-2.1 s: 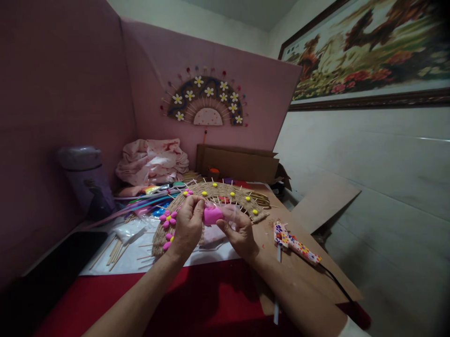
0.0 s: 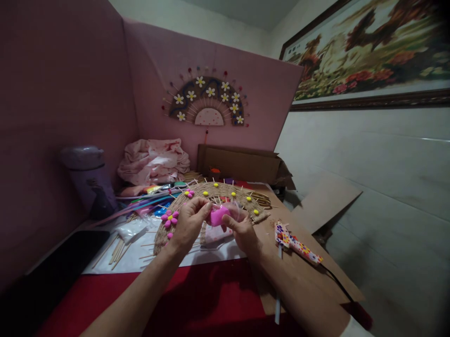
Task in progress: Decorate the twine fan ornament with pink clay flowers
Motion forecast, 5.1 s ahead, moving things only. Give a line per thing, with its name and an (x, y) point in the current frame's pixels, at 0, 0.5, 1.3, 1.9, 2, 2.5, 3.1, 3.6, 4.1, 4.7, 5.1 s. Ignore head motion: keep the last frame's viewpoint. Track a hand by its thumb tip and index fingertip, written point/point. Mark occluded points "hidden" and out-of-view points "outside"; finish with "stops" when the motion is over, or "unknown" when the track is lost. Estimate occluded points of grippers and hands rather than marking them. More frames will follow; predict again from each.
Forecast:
pink clay in clear plastic bag: (220, 216) (218, 216) (217, 218) (217, 219) (217, 219) (217, 219) (216, 221) (216, 220) (214, 223) stops
left hand: (215, 203)/(214, 209) (214, 203)/(211, 212) (211, 204)/(208, 213) (211, 205)/(209, 213) (211, 205)/(208, 214) (211, 204)/(207, 212) (214, 205)/(207, 212) (212, 205)/(205, 209) (214, 209)/(203, 218) stops
right hand: (222, 217)/(220, 220) (221, 218)/(216, 209) (222, 217)/(217, 210) (222, 217)/(218, 211) (223, 218)/(219, 214) (219, 220)/(215, 213) (220, 221)/(217, 220) (221, 221)/(213, 215) (222, 220)/(212, 222) (222, 221)/(211, 219) (221, 227)/(210, 223)

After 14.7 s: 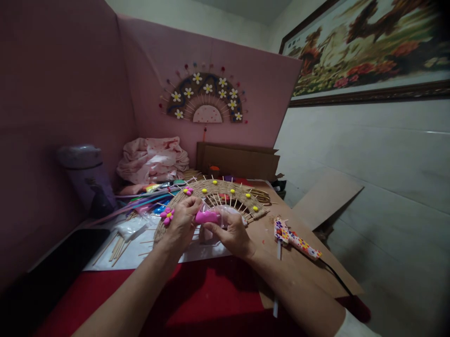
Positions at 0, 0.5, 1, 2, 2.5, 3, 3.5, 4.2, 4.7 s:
pink clay in clear plastic bag: (210, 217) (210, 216) (208, 218) (211, 214) (209, 215) (208, 213) (216, 205) (202, 199) (207, 203)
left hand: (208, 201)/(200, 208) (210, 201)/(199, 208) (211, 202)/(201, 208) (210, 203)/(200, 211) (209, 204)/(200, 210) (207, 200)/(201, 204) (210, 198)/(205, 194) (206, 197)/(199, 193) (210, 199)/(204, 197)
right hand: (205, 225)/(203, 215) (207, 223)/(203, 217) (208, 226)/(199, 218) (216, 214)/(207, 216) (213, 217)/(205, 216) (213, 212)/(205, 209) (229, 200)/(211, 204) (229, 198)/(215, 199) (218, 205)/(211, 208)

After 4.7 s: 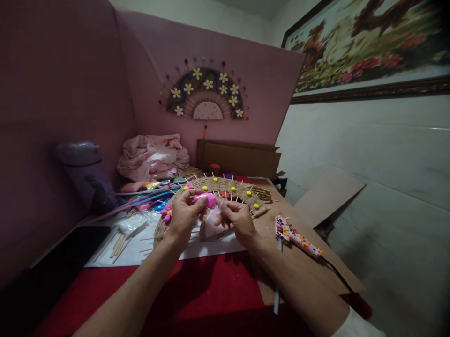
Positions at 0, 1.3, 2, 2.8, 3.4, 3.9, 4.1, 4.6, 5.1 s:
pink clay in clear plastic bag: (207, 200) (207, 205) (206, 201) (207, 208) (211, 208) (214, 212) (213, 212) (209, 208) (209, 198)
left hand: (211, 197)/(204, 194) (210, 195)/(203, 202) (209, 192)/(206, 202) (208, 191)/(203, 209) (219, 198)/(212, 208) (219, 199)/(212, 212) (218, 200)/(212, 212) (211, 193)/(206, 209) (211, 198)/(208, 195)
right hand: (219, 203)/(212, 205) (217, 211)/(211, 207) (218, 209)/(210, 200) (216, 211)/(213, 214) (220, 204)/(218, 210) (223, 204)/(220, 210) (223, 203)/(222, 213) (216, 209)/(209, 203) (214, 211)/(213, 192)

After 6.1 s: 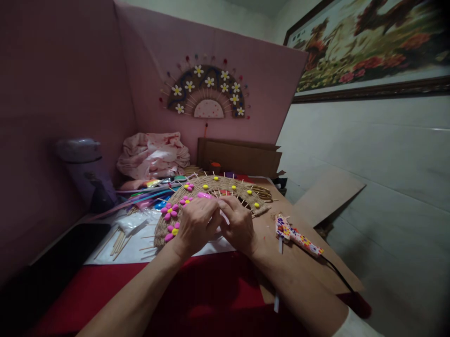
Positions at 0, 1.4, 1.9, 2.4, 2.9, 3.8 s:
pink clay in clear plastic bag: (205, 197) (216, 198) (210, 207) stops
left hand: (217, 209)/(215, 219) (206, 196)/(205, 199) (201, 195)/(202, 199) (201, 199)/(205, 201) (201, 197)/(204, 200) (197, 197)/(201, 199)
right hand: (217, 214)/(210, 201) (219, 206)/(219, 203) (216, 211)/(215, 212) (217, 210)/(213, 201) (213, 216)/(214, 211) (215, 220)/(208, 200)

